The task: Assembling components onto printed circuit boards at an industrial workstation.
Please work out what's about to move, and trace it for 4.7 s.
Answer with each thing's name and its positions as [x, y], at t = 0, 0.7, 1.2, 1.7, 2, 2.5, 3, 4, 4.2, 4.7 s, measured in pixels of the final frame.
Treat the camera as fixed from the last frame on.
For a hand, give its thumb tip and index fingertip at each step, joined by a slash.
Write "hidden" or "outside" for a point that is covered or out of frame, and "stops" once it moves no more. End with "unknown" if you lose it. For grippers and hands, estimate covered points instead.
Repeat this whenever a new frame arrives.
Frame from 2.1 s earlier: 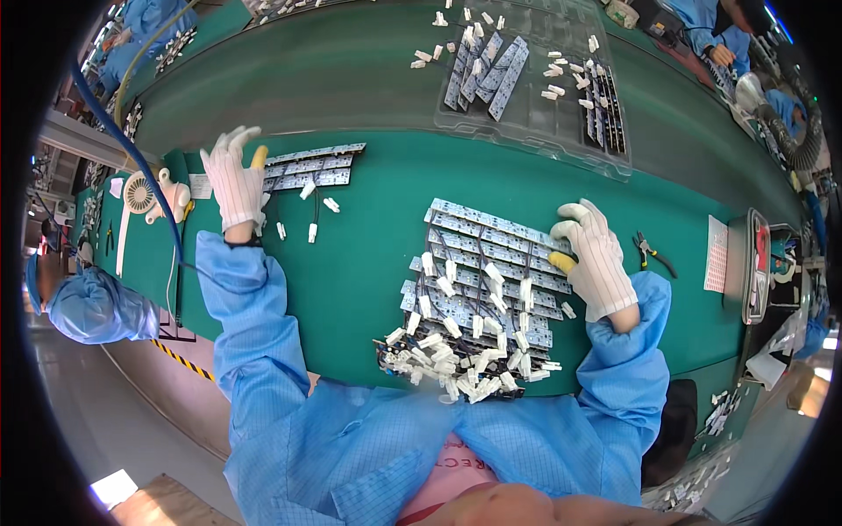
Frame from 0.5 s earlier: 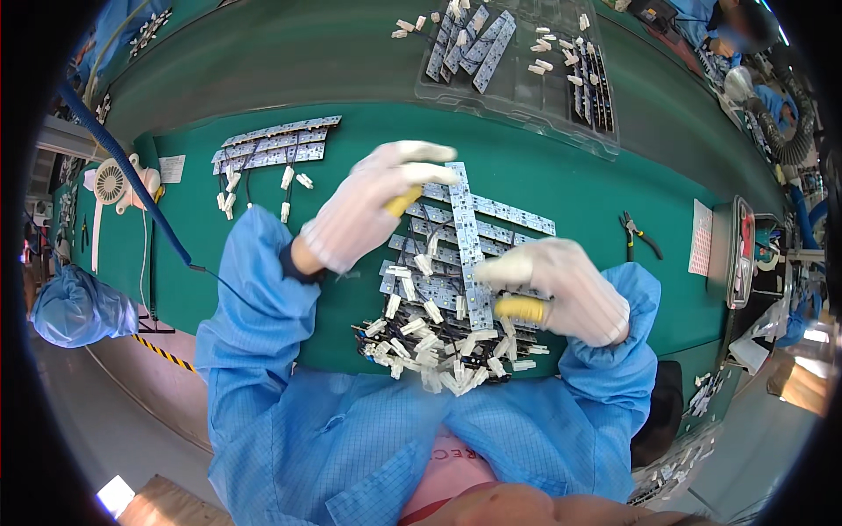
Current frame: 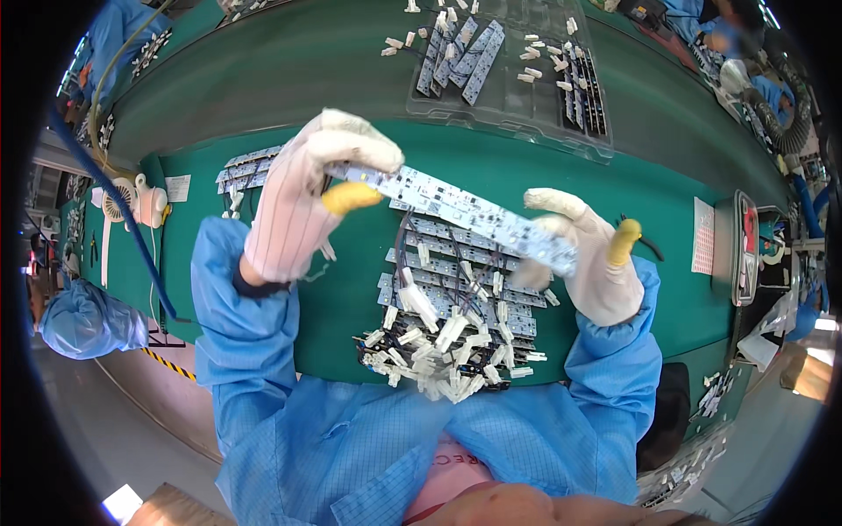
white LED circuit board strip with wired connectors: [458, 208] [469, 238] [480, 256] [475, 257] [488, 263] [474, 255] [459, 224] [461, 217] stops
cutting pliers with black and yellow handles: [645, 242] [626, 230] [602, 203] [591, 200] [469, 244] [584, 185] [607, 206] [637, 236] stops
left hand: [392, 200]/[400, 171] [407, 251]/[394, 212] [416, 264]/[404, 225] [412, 265]/[408, 226] [428, 277]/[410, 235] [411, 261]/[407, 227] [367, 236]/[364, 194] [368, 235]/[360, 180] [366, 234]/[353, 182] [363, 241]/[343, 191]
right hand: [630, 223]/[536, 196] [608, 245]/[634, 200] [606, 216]/[611, 191] [584, 221]/[598, 193] [483, 272]/[503, 216] [586, 205]/[599, 181] [616, 229]/[587, 191] [565, 232]/[559, 201] [561, 228]/[555, 199] [520, 260]/[546, 176]

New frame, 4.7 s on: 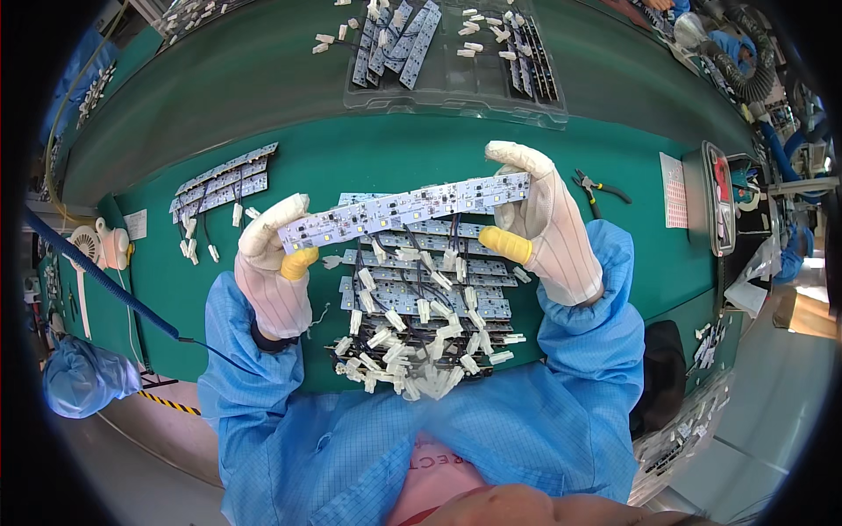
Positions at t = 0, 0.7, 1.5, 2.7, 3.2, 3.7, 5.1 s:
white LED circuit board strip with wired connectors: [403, 208] [393, 200] [398, 154] [381, 149] [367, 151] [378, 159] [369, 145]
left hand: [313, 248]/[285, 200] [297, 219]/[290, 183] [290, 185]/[294, 150] [282, 192]/[293, 159] [282, 188]/[305, 171] [274, 194]/[299, 178] [262, 199]/[289, 189]
right hand: [477, 243]/[494, 151] [521, 265]/[529, 182] [554, 465]/[536, 444] [504, 493]/[501, 489] [543, 461]/[509, 460] [510, 447]/[470, 455] [534, 406]/[511, 432]

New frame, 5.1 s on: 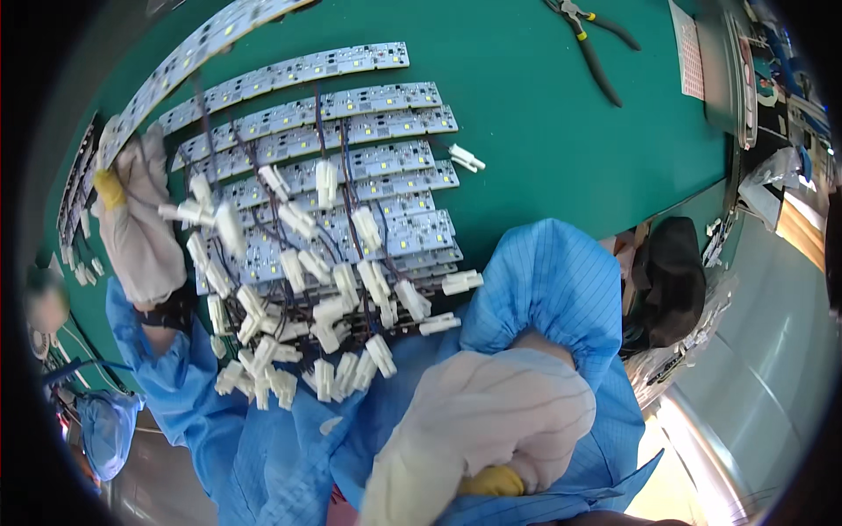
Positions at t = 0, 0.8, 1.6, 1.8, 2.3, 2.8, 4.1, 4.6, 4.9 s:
white LED circuit board strip with wired connectors: [210, 37] [141, 80] [209, 13] outside hidden [177, 106] [168, 152] [152, 165] [152, 176]
left hand: [101, 186]/[125, 151] [106, 135]/[137, 99] [106, 129]/[127, 93] [100, 127]/[121, 84] unknown
right hand: outside [381, 202]/[372, 184] [506, 178]/[505, 162] [562, 311]/[556, 293] [221, 54]/[206, 41] outside [502, 22]/outside [513, 32]/outside [476, 74]/outside

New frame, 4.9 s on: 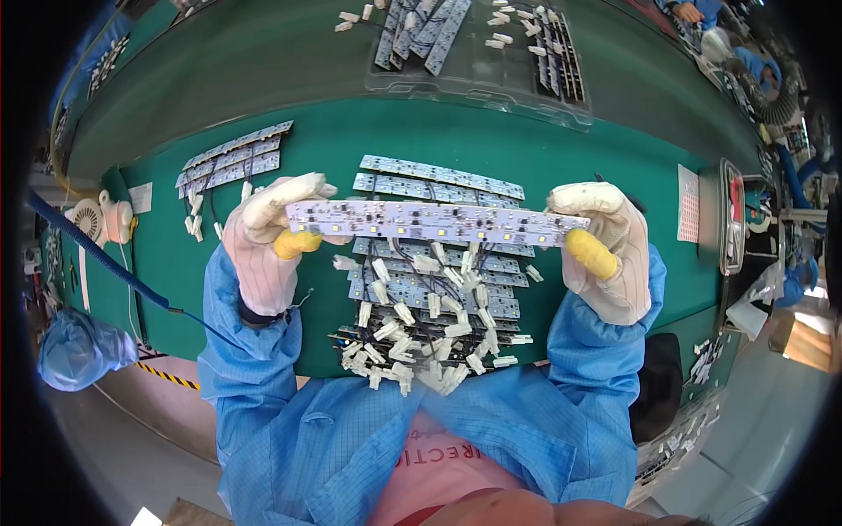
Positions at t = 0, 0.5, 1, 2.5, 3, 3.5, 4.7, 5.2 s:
white LED circuit board strip with wired connectors: [437, 221] [441, 207] [435, 210] [420, 195] [422, 186] [416, 195] [266, 124] [258, 121]
left hand: [320, 222]/[318, 179] [309, 181]/[312, 152] [309, 203]/[299, 155] [316, 215]/[315, 161] [320, 185]/[317, 142] [307, 235]/[318, 172] [183, 133]/[192, 118] [244, 144]/[257, 119]
right hand: [564, 240]/[560, 200] [586, 254]/[543, 202] [570, 251]/[547, 198] [565, 207]/[543, 167] [561, 217]/[543, 166] [546, 186]/[521, 164] [493, 308]/[476, 298] [392, 497]/[417, 471]

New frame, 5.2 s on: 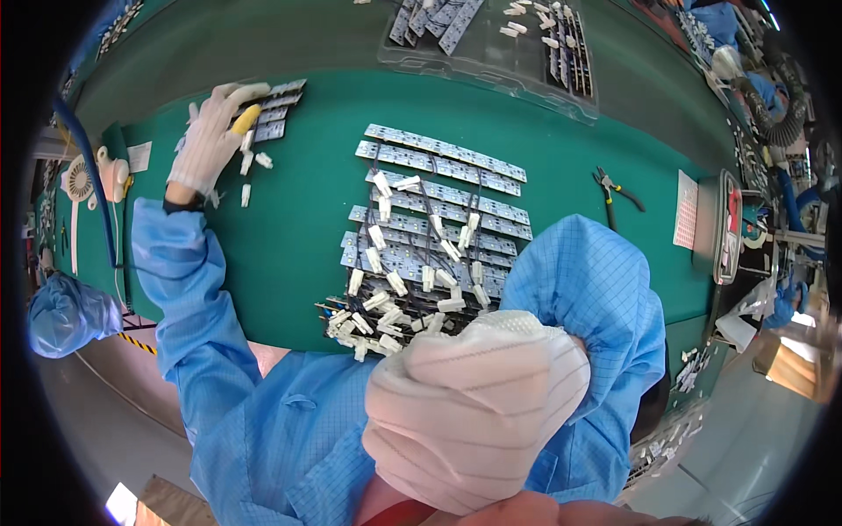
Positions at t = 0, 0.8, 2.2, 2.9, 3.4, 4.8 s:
white LED circuit board strip with wired connectors: [263, 92] [242, 124] stops
white LED circuit board strip with wired connectors: [447, 150] [446, 168] [438, 185] [430, 180] [427, 176] [413, 176]
left hand: [246, 115]/[261, 91] [291, 141]/[367, 120] [334, 210]/[339, 149] [308, 164]/[315, 120] [310, 179]/[308, 125] [312, 142]/[319, 108]
right hand: [374, 474]/[403, 447] [549, 180]/[558, 163] [567, 195]/[568, 174] [580, 215]/[547, 174] [560, 208]/[548, 167] [550, 228]/[521, 176]

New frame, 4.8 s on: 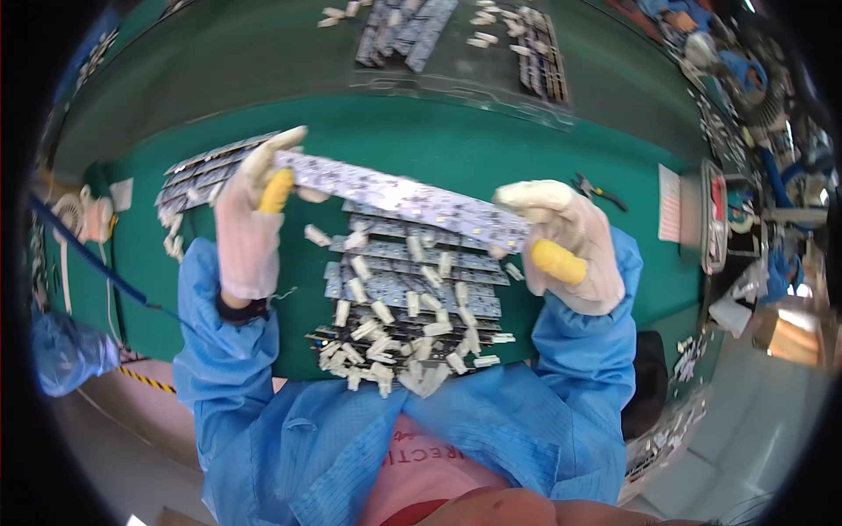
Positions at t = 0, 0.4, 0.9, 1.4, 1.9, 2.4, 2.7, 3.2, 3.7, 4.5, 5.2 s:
white LED circuit board strip with wired connectors: [401, 199] [406, 187] [435, 187] [419, 186] [418, 188] [419, 193] [438, 189] [237, 118] [225, 134] stops
white LED circuit board strip with wired connectors: [421, 224] [421, 224] [421, 224] [421, 224] [421, 224] [421, 224] [421, 224] [421, 224] [435, 228] [411, 206] [417, 205]
left hand: [297, 167]/[302, 130] [289, 181]/[289, 139] [316, 194]/[320, 174] [291, 165]/[316, 154] [290, 169]/[319, 157] [279, 178]/[320, 159] [303, 181]/[326, 159] [169, 129]/[178, 119] [283, 156]/[327, 127] [351, 243]/[348, 186] [315, 230]/[317, 167]
right hand: [542, 247]/[511, 193] [547, 201]/[527, 176] [552, 186]/[530, 185] [538, 193]/[523, 199] [553, 188]/[523, 205] [535, 190]/[523, 202] [532, 195]/[529, 191] [494, 215]/[498, 174] [556, 194]/[542, 173] [568, 192]/[544, 167] [556, 216]/[541, 185]

